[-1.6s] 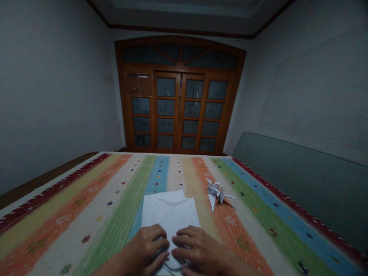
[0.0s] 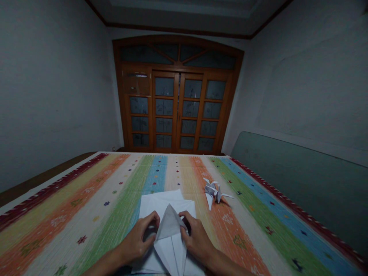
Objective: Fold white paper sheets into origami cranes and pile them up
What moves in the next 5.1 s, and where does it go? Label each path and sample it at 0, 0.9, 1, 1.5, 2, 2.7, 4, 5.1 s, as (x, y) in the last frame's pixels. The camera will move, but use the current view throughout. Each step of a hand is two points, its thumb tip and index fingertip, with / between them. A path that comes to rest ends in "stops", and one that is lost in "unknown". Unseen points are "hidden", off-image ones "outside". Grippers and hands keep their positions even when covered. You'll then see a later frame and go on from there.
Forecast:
partly folded white paper crane: (171, 239) (171, 241) (171, 242) (171, 241) (170, 241) (169, 242) (169, 248) (170, 255)
left hand: (159, 235)/(157, 232) (165, 242)/(157, 234) (165, 241)/(157, 233) (165, 239)/(162, 232) (164, 238)/(166, 235) (164, 239)/(165, 235) (160, 243)/(169, 234) (155, 258)/(167, 252)
right hand: (182, 230)/(175, 221) (178, 232)/(172, 221) (176, 233)/(172, 221) (180, 241)/(172, 230) (182, 244)/(172, 235) (170, 248)/(172, 238) (177, 245)/(173, 241) (177, 244)/(174, 247)

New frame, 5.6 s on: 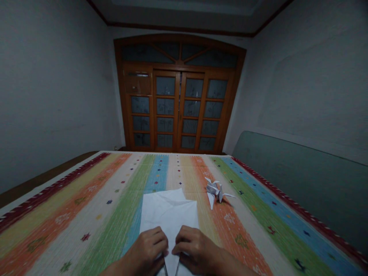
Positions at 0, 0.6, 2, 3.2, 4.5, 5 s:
partly folded white paper crane: (171, 260) (170, 267) (167, 262) (171, 245) (168, 238) (163, 243)
left hand: (162, 250)/(167, 257) (163, 269)/(169, 266) outside (164, 250)/(169, 245) (162, 244)/(165, 246) (149, 250)/(164, 232)
right hand: (179, 254)/(172, 257) (176, 271)/(171, 269) outside/(172, 275) (181, 259)/(174, 245) (179, 255)/(172, 231) (175, 263)/(166, 250)

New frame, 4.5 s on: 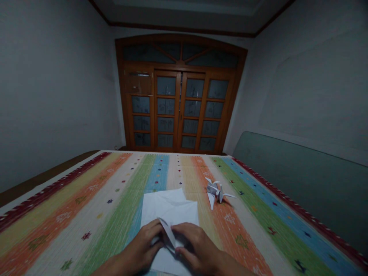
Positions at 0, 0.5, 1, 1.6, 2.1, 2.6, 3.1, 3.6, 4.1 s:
partly folded white paper crane: (168, 238) (163, 243) (170, 245) (170, 246) (168, 235) (173, 234) stops
left hand: (163, 243)/(165, 246) (149, 250)/(165, 231) (166, 251)/(177, 227) (168, 259)/(178, 228) (165, 254)/(173, 231) (168, 241)/(170, 234) (165, 223)/(160, 220) (165, 235)/(166, 227) (170, 237)/(167, 223)
right hand: (179, 255)/(172, 231) (175, 263)/(166, 250) (173, 259)/(170, 257) (175, 254)/(173, 254) (183, 236)/(177, 235) (180, 221)/(178, 235) (177, 225)/(175, 217) (175, 231)/(175, 234) (174, 228)/(180, 220)

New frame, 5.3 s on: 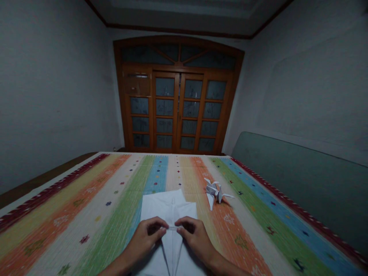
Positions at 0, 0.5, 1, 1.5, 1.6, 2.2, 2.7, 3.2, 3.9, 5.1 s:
left hand: (167, 230)/(168, 231) (166, 239)/(171, 233) (166, 237)/(169, 237) (166, 236)/(169, 240) (166, 236)/(169, 242) (163, 232)/(168, 234) (163, 230)/(167, 234) (165, 241)/(167, 244) (165, 242)/(169, 245) (159, 246)/(163, 231)
right hand: (177, 229)/(173, 227) (179, 225)/(173, 225) (172, 250)/(170, 231) (177, 241)/(175, 242) (177, 241)/(174, 243) (189, 245)/(174, 235) (191, 239)/(177, 230) (186, 233)/(178, 229) (183, 237)/(174, 223) (182, 240)/(176, 226)

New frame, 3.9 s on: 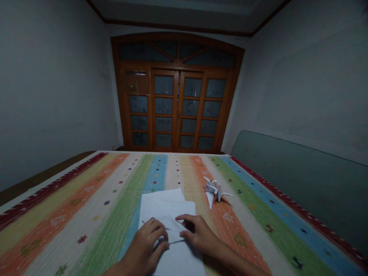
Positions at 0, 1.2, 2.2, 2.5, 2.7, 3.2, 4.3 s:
partly folded white paper crane: (171, 231) (168, 233) (169, 221) (168, 228) (169, 228) (170, 229) (168, 234)
left hand: (164, 242)/(168, 244) (158, 246)/(162, 230) (161, 221)/(157, 212) (164, 219)/(157, 219) (167, 222)/(160, 224) (165, 222)/(161, 226) (167, 233)/(166, 221)
right hand: (182, 236)/(174, 222) (182, 239)/(175, 225) (177, 226)/(179, 208) (173, 225)/(177, 204) (173, 223)/(176, 208) (174, 225)/(180, 220) (173, 229)/(176, 229)

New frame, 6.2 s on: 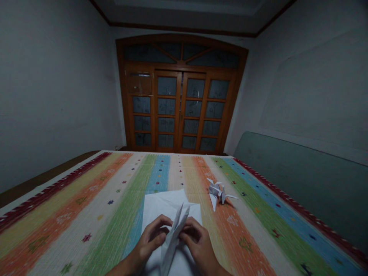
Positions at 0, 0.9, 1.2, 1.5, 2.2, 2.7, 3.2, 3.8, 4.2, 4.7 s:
left hand: (166, 234)/(173, 230) (171, 238)/(169, 233) (173, 237)/(166, 229) (171, 239)/(169, 241) (171, 232)/(176, 228) (174, 245)/(177, 245) (171, 244)/(174, 251) (172, 246)/(175, 251) (170, 241)/(174, 245) (169, 241)/(172, 243)
right hand: (176, 233)/(177, 232) (175, 243)/(174, 233) (172, 252)/(172, 232) (173, 242)/(176, 230) (180, 225)/(183, 219) (184, 231)/(178, 227) (183, 248)/(177, 242) (187, 254)/(183, 256) (192, 257)/(186, 251) (192, 262)/(191, 259)

